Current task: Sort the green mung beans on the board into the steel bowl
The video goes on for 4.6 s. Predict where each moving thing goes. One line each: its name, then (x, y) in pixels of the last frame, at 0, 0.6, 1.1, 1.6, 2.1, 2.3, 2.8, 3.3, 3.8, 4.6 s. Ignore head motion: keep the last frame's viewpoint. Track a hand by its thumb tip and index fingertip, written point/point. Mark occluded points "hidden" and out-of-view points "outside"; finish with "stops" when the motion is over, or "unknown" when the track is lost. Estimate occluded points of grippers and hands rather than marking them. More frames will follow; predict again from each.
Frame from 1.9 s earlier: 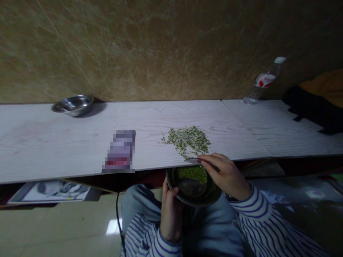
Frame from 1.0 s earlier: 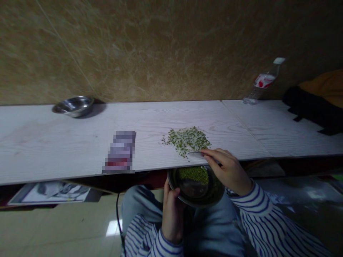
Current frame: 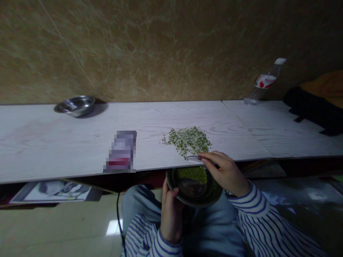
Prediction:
small clear plastic scraper: (194, 158) (189, 159) (196, 146) (192, 152) (195, 156) (197, 156) (197, 157) (199, 158) (200, 159) (194, 159)
right hand: (204, 160)/(197, 155) (200, 159)/(193, 154) (203, 147)/(197, 142) (202, 153)/(195, 148) (205, 158)/(198, 153) (206, 158)/(200, 153) (207, 159)/(200, 153) (209, 161)/(203, 154) (210, 162)/(203, 156) (206, 160)/(198, 154)

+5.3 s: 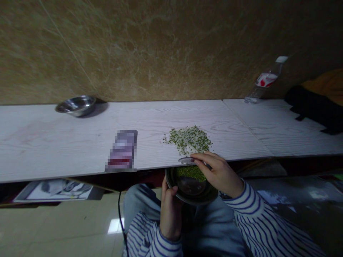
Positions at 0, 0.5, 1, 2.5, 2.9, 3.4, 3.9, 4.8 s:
small clear plastic scraper: (187, 160) (182, 156) (188, 141) (183, 150) (178, 152) (184, 159) (189, 156) (188, 157)
right hand: (198, 160)/(190, 156) (193, 156)/(186, 151) (196, 142)/(190, 137) (191, 152)/(184, 150) (189, 153)/(181, 153) (196, 159)/(188, 160) (201, 158)/(192, 156) (201, 160)/(193, 157)

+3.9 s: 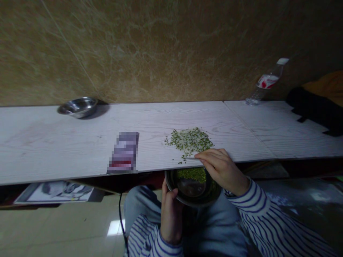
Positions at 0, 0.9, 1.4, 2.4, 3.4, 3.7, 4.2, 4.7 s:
steel bowl with mung beans: (192, 186) (193, 185) (193, 186) (198, 186) (200, 186) (199, 186) (191, 186) (184, 185)
small clear plastic scraper: (191, 158) (191, 159) (188, 160) (203, 158) (211, 159) (204, 160) (191, 162) (179, 167)
left hand: (175, 186)/(168, 169) (176, 186)/(170, 170) (176, 186)/(169, 170) (180, 188)/(175, 172) (182, 189)/(177, 172) (182, 189)/(177, 172) (176, 188)/(171, 172) (170, 188)/(165, 172)
right hand: (203, 160)/(195, 159) (204, 162)/(196, 160) (202, 162)/(192, 160) (213, 163)/(206, 157) (222, 164)/(214, 158) (214, 167)/(207, 159) (200, 168)/(193, 160) (191, 170)/(183, 164)

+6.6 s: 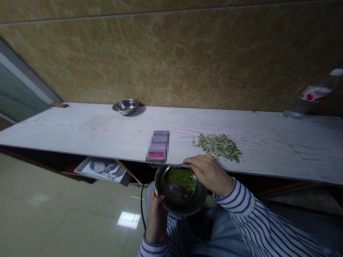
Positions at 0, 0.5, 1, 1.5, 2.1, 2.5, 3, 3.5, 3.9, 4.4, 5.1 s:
steel bowl with mung beans: (181, 189) (202, 199) (206, 197) (209, 195) (213, 195) (213, 195) (215, 194) (216, 194) (216, 195) (212, 195) (212, 196)
small clear plastic scraper: (181, 165) (214, 168) (226, 161) (215, 151) (221, 140) (217, 140) (217, 150) (216, 150) (219, 151) (203, 128) (200, 147)
pile of mung beans and rice: (219, 146) (219, 146) (219, 146) (216, 142) (214, 144) (212, 145) (215, 144) (215, 145) (215, 144) (213, 147) (213, 153)
left hand: (163, 191)/(162, 176) (182, 201)/(182, 185) (190, 199)/(187, 183) (194, 195)/(191, 179) (196, 195)/(191, 181) (197, 195)/(191, 181) (199, 194)/(195, 178) (201, 195)/(197, 178) (199, 197)/(195, 180) (194, 195)/(189, 180) (193, 196)/(187, 181)
right hand: (191, 164)/(183, 163) (229, 172)/(219, 168) (238, 166)/(230, 159) (224, 152)/(217, 148) (230, 141)/(224, 138) (225, 141)/(219, 138) (226, 150)/(219, 147) (225, 153)/(218, 149) (229, 154)/(222, 150) (210, 127)/(206, 127) (205, 142)/(202, 145)

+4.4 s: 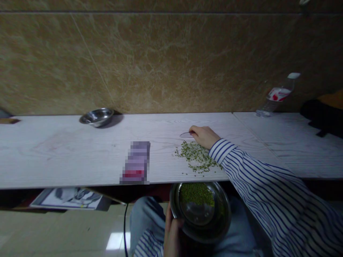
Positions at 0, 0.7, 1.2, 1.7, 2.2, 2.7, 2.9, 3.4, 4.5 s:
small clear plastic scraper: (186, 135) (183, 157) (196, 165) (210, 162) (195, 174) (190, 169) (193, 170) (195, 172) (197, 175)
pile of mung beans and rice: (197, 154) (198, 161) (199, 157) (204, 157) (206, 154) stops
right hand: (193, 133)/(189, 133) (188, 151)/(186, 155) (205, 158)/(197, 163) (218, 162)/(209, 159) (206, 177)/(197, 169) (199, 172)/(191, 164) (204, 172)/(195, 164) (205, 174)/(195, 167) (208, 178)/(198, 171)

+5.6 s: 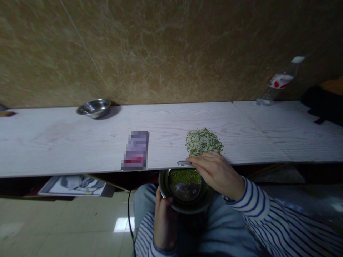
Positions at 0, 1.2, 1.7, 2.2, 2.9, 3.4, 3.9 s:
steel bowl with mung beans: (185, 189) (197, 190) (199, 191) stops
small clear plastic scraper: (184, 163) (200, 141) (198, 151) (199, 154) (208, 156) stops
left hand: (171, 194)/(165, 176) (181, 195)/(173, 177) (182, 195)/(174, 177) (182, 195)/(175, 177) (183, 196)/(176, 178) stops
right hand: (195, 164)/(187, 161) (209, 143)/(202, 137) (209, 155)/(198, 151) (212, 159)/(202, 154) (219, 161)/(210, 155) stops

